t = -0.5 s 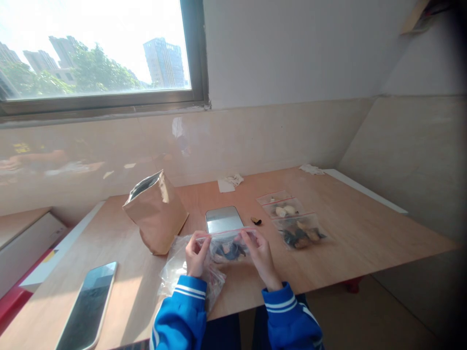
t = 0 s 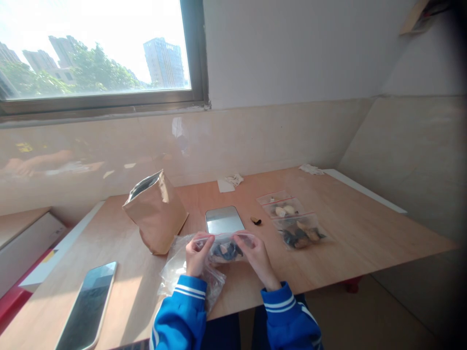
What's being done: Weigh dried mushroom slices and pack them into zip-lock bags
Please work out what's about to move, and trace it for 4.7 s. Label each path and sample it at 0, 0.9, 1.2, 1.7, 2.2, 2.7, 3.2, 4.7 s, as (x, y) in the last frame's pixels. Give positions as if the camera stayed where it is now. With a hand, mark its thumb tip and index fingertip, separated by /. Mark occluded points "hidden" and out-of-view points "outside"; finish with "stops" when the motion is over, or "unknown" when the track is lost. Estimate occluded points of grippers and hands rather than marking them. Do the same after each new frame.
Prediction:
left hand: (213, 238)/(212, 239) (220, 244)/(220, 243) (219, 243)/(220, 244) (220, 244)/(219, 245) (224, 246)/(225, 247) (221, 245)/(221, 245) (221, 244)/(221, 245) (196, 234)/(216, 243)
right hand: (236, 237)/(233, 237) (236, 238)/(232, 239) (231, 243)/(228, 243) (230, 243)/(231, 247) (229, 243)/(228, 244) (225, 243)/(227, 246) (224, 243)/(226, 246) (256, 234)/(236, 253)

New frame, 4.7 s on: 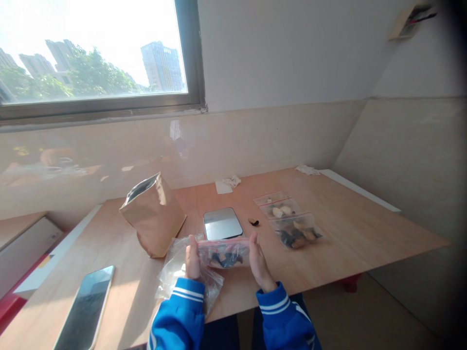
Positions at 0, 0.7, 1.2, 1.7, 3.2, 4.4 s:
zip-lock bag filled with mushroom slices: (223, 254) (306, 246) (304, 242) (307, 248) stops
brown paper pouch: (153, 215) (153, 215) (153, 215) (161, 217) (182, 246) (171, 221)
small curled mushroom slice: (254, 223) (254, 223) (254, 223) (249, 221) (217, 229) (217, 229)
left hand: (194, 236)/(214, 245) (195, 248)/(208, 261) (165, 245)/(131, 250) (164, 245)/(155, 241) (165, 250)/(165, 240) (165, 248)/(162, 245)
right hand: (253, 235)/(233, 254) (319, 210)/(319, 220) (300, 223)/(303, 220) (251, 223)/(244, 221) unknown

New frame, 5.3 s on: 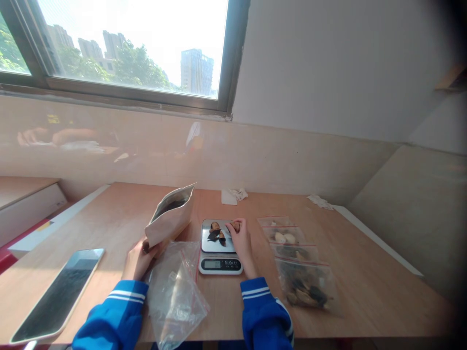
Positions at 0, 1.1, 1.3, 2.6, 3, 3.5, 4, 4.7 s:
brown paper pouch: (171, 218) (171, 219) (176, 229) (175, 249) (174, 245) (170, 219) stops
bunch of dried mushroom slices: hidden hidden hidden hidden hidden (243, 244) (233, 242) (220, 244)
right hand: (228, 223)/(231, 222) (224, 235)/(214, 234) (202, 247)/(191, 238) (168, 264)/(158, 251) (187, 258)/(173, 250) (242, 245)/(237, 237) (240, 245)/(235, 232) (224, 248)/(216, 247)

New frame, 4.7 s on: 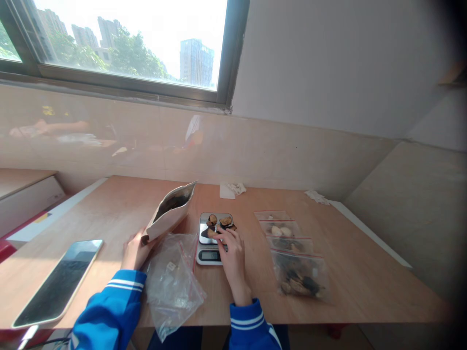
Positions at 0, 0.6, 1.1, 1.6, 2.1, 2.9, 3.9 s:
brown paper pouch: (170, 213) (171, 214) (169, 228) (172, 234) (174, 241) (171, 226) (170, 215)
bunch of dried mushroom slices: (217, 236) (217, 234) (228, 239) stops
right hand: (221, 240)/(214, 239) (226, 239)/(216, 232) (183, 252)/(171, 244) unknown

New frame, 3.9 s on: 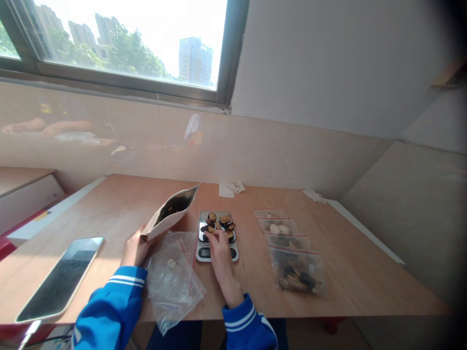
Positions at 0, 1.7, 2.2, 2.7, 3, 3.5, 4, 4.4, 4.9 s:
brown paper pouch: (170, 213) hidden (174, 235) (149, 200) (158, 202) stops
long dark mushroom slice: hidden hidden hidden (219, 233) (213, 240) (213, 246) (252, 243) (265, 260) (265, 260)

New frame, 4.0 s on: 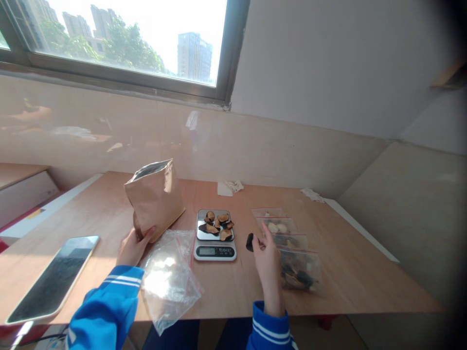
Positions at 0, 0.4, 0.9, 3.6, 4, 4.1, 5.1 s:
long dark mushroom slice: (250, 242) (263, 258) (263, 258) (249, 234) (245, 238) (246, 240) (248, 237)
right hand: (256, 235)/(261, 223) (234, 237)/(228, 231) (215, 233)/(212, 232) (244, 234)/(246, 225) (245, 234)/(239, 228) (250, 242)/(244, 235) (245, 248)/(240, 240)

